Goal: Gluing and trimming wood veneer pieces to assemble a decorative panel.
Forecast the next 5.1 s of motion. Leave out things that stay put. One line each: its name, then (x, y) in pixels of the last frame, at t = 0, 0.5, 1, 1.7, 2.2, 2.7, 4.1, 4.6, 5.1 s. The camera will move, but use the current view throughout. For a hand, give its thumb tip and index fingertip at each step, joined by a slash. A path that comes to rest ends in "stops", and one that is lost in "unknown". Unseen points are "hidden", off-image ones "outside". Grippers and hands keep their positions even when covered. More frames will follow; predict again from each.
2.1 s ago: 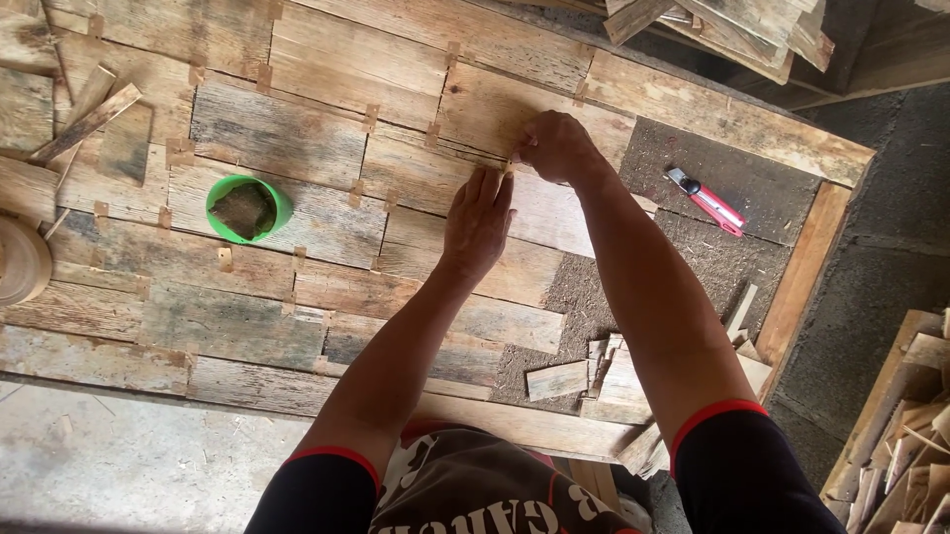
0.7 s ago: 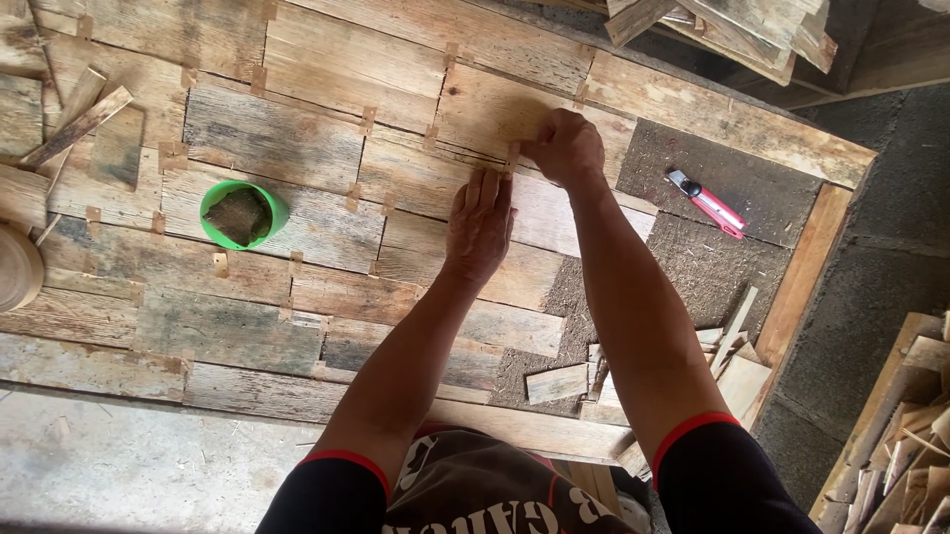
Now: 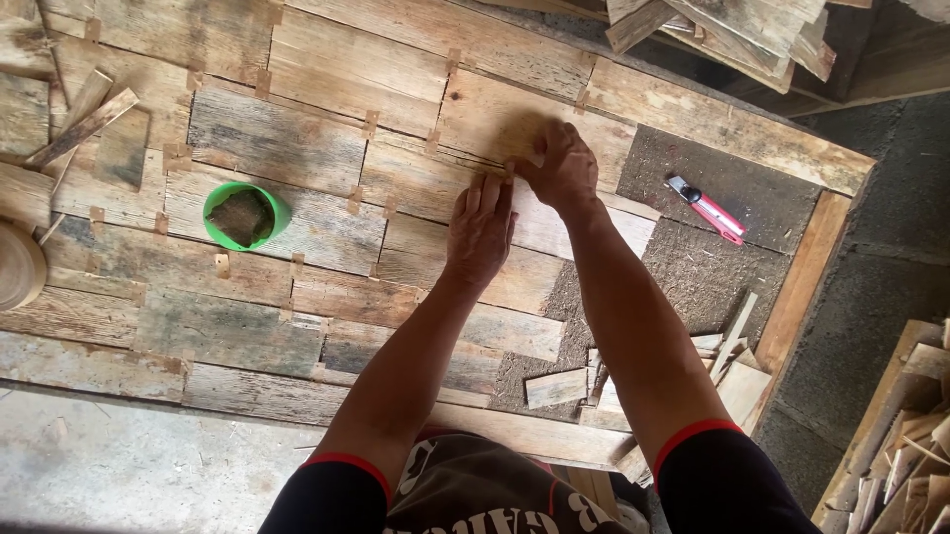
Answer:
small brown tape piece: (511, 166) (510, 167) (522, 159) (539, 149) stops
small brown tape piece: hidden hidden hidden hidden hidden (207, 325) (222, 251) (226, 250) (196, 268)
left hand: (518, 214)/(507, 167) (520, 213)/(504, 169) (522, 219)/(487, 173) (250, 391)/(230, 382) (204, 437)/(181, 424) (197, 332)/(204, 323) (208, 248)/(161, 234) (219, 234)/(178, 226) (184, 265)/(171, 250)
right hand: (503, 165)/(540, 145) (509, 169)/(548, 134) (526, 158)/(543, 148) (324, 310)/(319, 310) (218, 313)/(206, 304) (214, 323)/(212, 317) (210, 258)/(221, 243) (233, 258)/(238, 252) (215, 264)/(221, 247)

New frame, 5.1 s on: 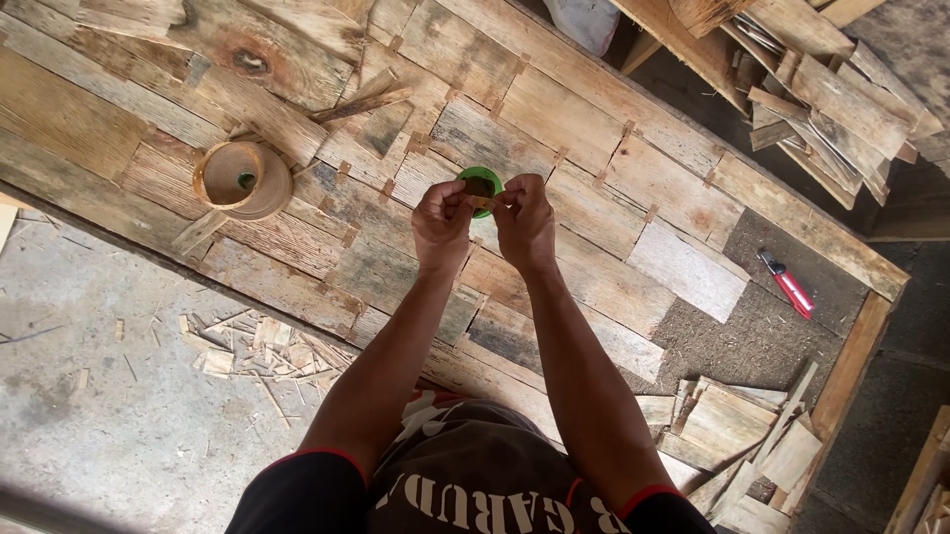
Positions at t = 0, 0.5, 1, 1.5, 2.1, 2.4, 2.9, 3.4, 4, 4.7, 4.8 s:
small brown tape piece: (479, 200) (474, 191) (477, 189) (502, 220) (670, 264) (656, 263) (644, 260) stops
left hand: (473, 196)/(468, 183) (460, 185)/(462, 175) (464, 185)/(461, 171) (494, 220)/(492, 215) (626, 302)/(626, 285) (649, 314)/(650, 277) (649, 311)/(649, 273) (653, 309)/(651, 268) (654, 309)/(648, 268) (639, 283)/(644, 260) (633, 280)/(635, 256)
right hand: (493, 202)/(513, 188) (504, 203)/(513, 182) (500, 226)/(486, 184) (511, 228)/(512, 220) (683, 261)/(679, 264) (666, 259)/(666, 262) (651, 254)/(653, 257) (650, 252)/(658, 253) (647, 242)/(663, 247) (638, 263)/(666, 249) (638, 264)/(670, 249)

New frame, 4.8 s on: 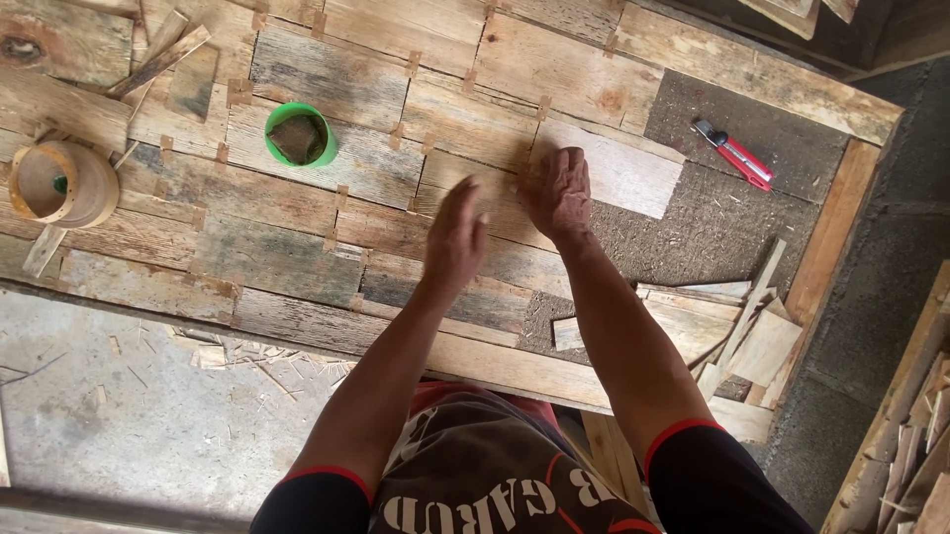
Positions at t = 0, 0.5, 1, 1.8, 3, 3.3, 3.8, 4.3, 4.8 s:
bunch of veneer scraps: (721, 331) (721, 331) (721, 331) (721, 331) (677, 323) (671, 317) (673, 327) stops
wide rectangular tan veneer sheet: (690, 326) (690, 326) (690, 326) (690, 326) (690, 326) (690, 326) (662, 329) stops
small pale veneer offcut: (567, 334) (567, 334) (567, 334) (567, 334) (586, 326) (590, 335) hidden hidden hidden
left hand: (485, 214)/(479, 185) (351, 403)/(339, 394) (335, 354)/(333, 354) (403, 399)/(386, 396) (584, 333)/(550, 319) (589, 338)/(556, 327) (629, 325)/(633, 285) (649, 314)/(633, 292) (661, 327)/(619, 278)
right hand: (512, 184)/(547, 156) (539, 280)/(550, 275) (513, 392)/(522, 383) (646, 362)/(684, 304) (707, 356)/(766, 351) (711, 368)/(736, 366) (693, 367)/(700, 364) (701, 357)/(698, 352) (702, 348)/(687, 342)

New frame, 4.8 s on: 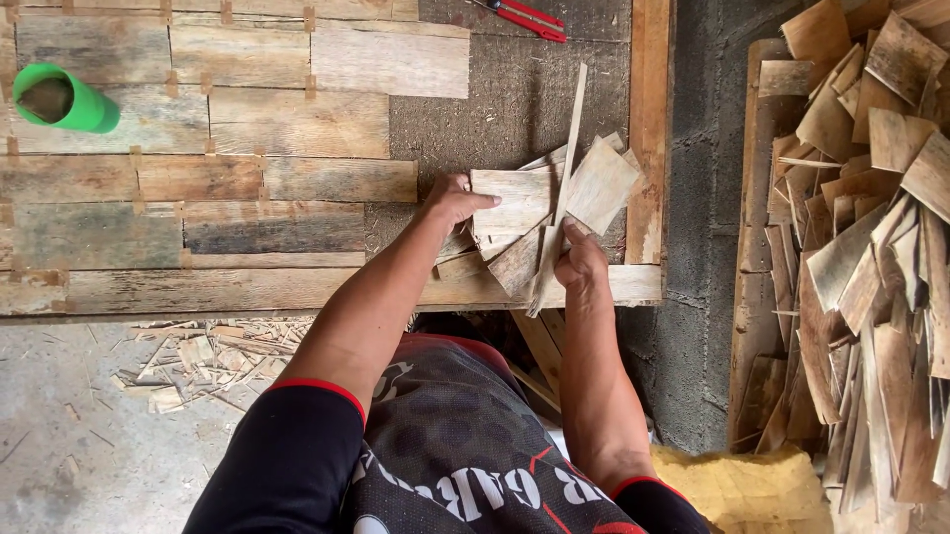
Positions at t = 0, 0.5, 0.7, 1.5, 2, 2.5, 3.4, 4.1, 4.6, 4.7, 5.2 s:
bunch of veneer scraps: (546, 215) (546, 208) (541, 206) (512, 113) (270, 69) (187, 49) (191, 63) (227, 111) stops
wide rectangular tan veneer sheet: (514, 205) (512, 201) (510, 197) (469, 116) (217, 69) (134, 57) (43, 36) (319, 181) (422, 228) (429, 236) (439, 243)
left hand: (501, 202)/(459, 176) (497, 211)/(455, 174) (492, 207)/(452, 172) (446, 144)/(430, 122) (210, 100)/(202, 92) (132, 84)/(122, 77) outside (241, 161)/(251, 141) (367, 201)/(365, 220) (370, 208)/(372, 233) (386, 231)/(385, 224)
right hand: (571, 218)/(562, 221) (569, 216)/(572, 217) (554, 210)/(567, 211) (534, 115)/(551, 118) (295, 51)/(309, 31) (229, 57)/(264, 42) (232, 107)/(250, 61) (390, 138)/(389, 146) (489, 201)/(483, 200) (495, 205)/(490, 204) (500, 215)/(499, 211)

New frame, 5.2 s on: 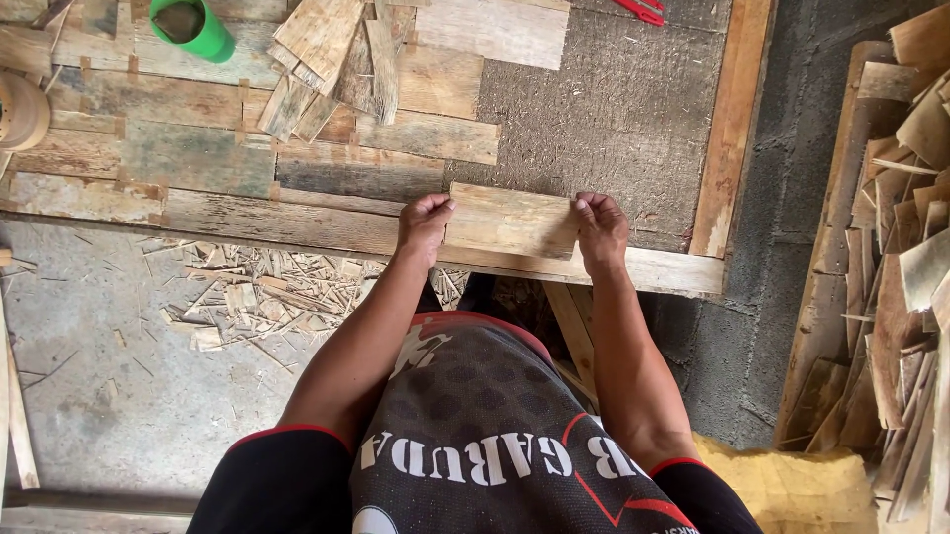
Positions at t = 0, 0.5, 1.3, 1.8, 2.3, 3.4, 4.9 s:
wide rectangular tan veneer sheet: (511, 221) (510, 206) (510, 200) stops
left hand: (454, 203)/(453, 195) (447, 196)/(447, 184) (434, 200)/(448, 191) (446, 217)/(449, 189) stops

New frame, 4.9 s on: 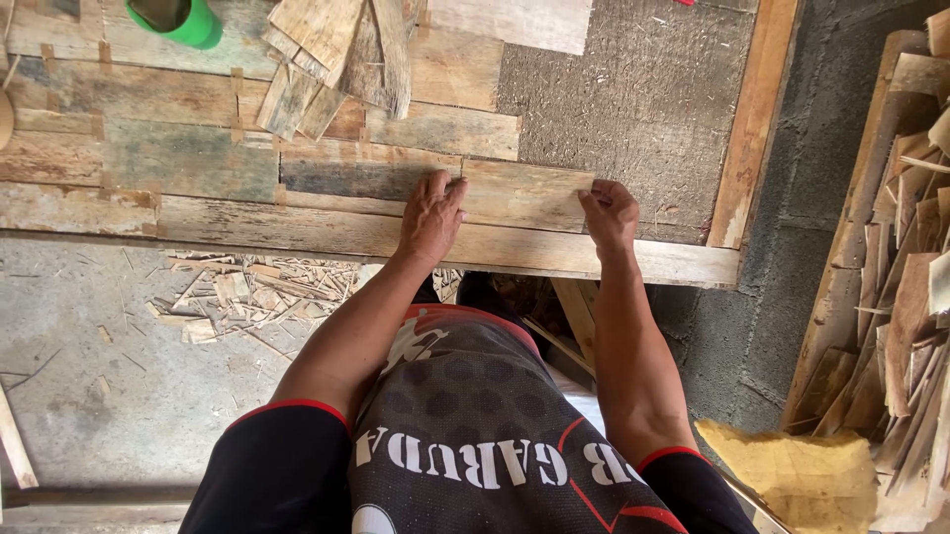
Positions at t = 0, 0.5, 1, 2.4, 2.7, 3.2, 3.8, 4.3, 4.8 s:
wide rectangular tan veneer sheet: (525, 196) (555, 193) (578, 125) (552, 83) (551, 82) (548, 79) (539, 71) stops
left hand: (461, 215)/(465, 179) (453, 203)/(452, 172) (462, 87)/(492, 46) (492, 90)/(496, 47) (492, 94)/(494, 48) (489, 91)/(497, 46) (488, 89)/(497, 45) (486, 90)/(495, 47) (488, 84)/(499, 37)
right hand: (581, 193)/(589, 186) (613, 200)/(623, 188) (639, 136)/(647, 125) (612, 94)/(615, 86) (612, 90)/(615, 82) (609, 90)/(625, 72) (541, 75)/(570, 41) stops

